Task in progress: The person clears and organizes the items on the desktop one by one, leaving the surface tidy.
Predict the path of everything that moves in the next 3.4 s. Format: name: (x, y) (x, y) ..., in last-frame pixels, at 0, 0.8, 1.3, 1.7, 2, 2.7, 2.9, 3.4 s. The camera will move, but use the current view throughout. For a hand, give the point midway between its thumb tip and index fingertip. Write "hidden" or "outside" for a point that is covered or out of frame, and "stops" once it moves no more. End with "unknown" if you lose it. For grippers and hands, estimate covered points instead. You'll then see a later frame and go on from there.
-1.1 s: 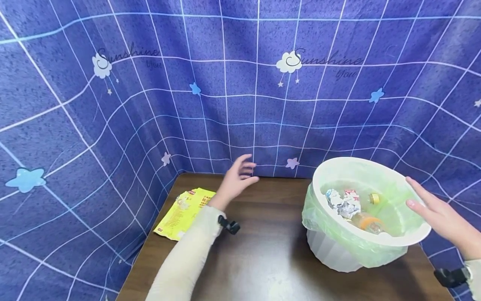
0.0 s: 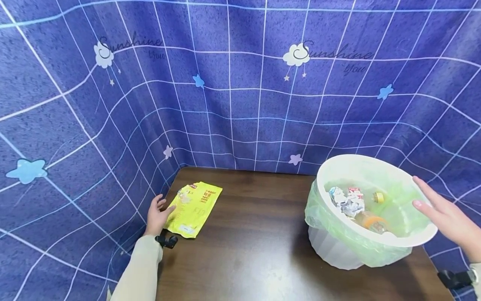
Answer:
yellow snack bag: (192, 208) (193, 209) (197, 206) (200, 205) (205, 200) (222, 174) (232, 168) (262, 151)
left hand: (163, 200) (166, 214) (171, 209) (177, 211) (182, 205) (197, 182) (206, 177) (233, 160)

